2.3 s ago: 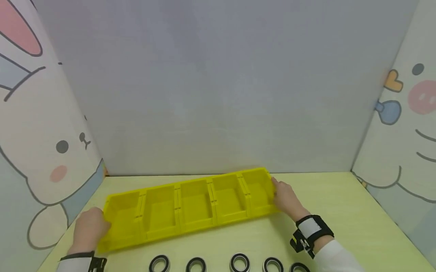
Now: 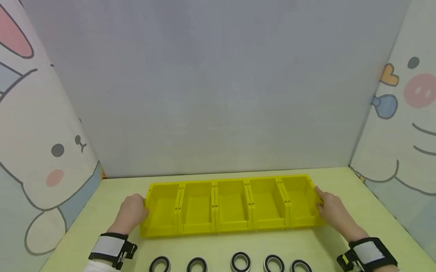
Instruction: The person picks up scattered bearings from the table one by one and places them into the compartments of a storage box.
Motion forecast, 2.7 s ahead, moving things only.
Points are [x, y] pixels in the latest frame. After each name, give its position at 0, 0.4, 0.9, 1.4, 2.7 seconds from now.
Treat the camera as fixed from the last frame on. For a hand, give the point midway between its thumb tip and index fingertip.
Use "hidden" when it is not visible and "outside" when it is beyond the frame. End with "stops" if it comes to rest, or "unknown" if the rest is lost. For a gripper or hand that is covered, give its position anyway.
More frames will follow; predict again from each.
right hand: [301, 188] [298, 184] [296, 202] [282, 236] unknown

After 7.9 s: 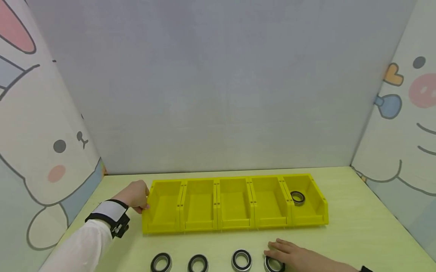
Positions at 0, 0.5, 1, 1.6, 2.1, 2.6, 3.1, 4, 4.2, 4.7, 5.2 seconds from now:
black and silver ring bearing: [275, 263] [274, 263] [274, 263] [275, 255] [276, 206] [275, 188] [268, 189] [261, 199] stops
right hand: [260, 251] [257, 253] [256, 252] [259, 244] [261, 201] [259, 185] [253, 186] [250, 197] [250, 196] [248, 193] [233, 183]

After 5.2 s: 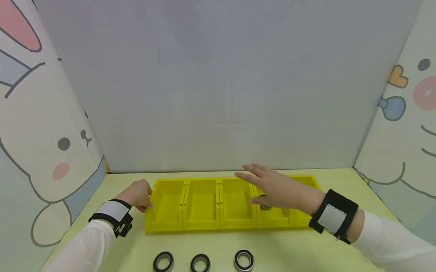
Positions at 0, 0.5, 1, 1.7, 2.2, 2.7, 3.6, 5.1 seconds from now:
black and silver ring bearing: [244, 261] [244, 261] [244, 261] [244, 261] [243, 261] [242, 260] [239, 220] [233, 201]
right hand: [236, 183] [232, 219] [232, 244] [231, 257] [229, 255] [228, 256] [229, 214] [225, 199]

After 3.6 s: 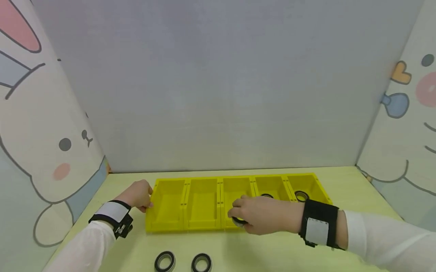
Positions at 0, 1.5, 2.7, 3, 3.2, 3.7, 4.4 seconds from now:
black and silver ring bearing: [240, 219] [234, 201] [234, 207] stops
right hand: [230, 213] [226, 198] [223, 200] [219, 194] [209, 200] [194, 241] [195, 259]

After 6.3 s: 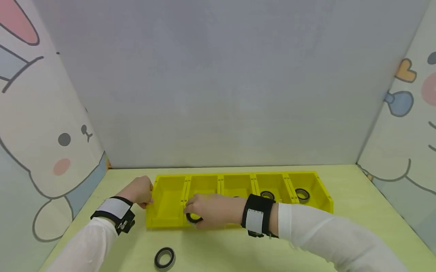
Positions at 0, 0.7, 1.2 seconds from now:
black and silver ring bearing: [195, 215] [197, 194] hidden
right hand: [189, 212] [193, 194] unknown

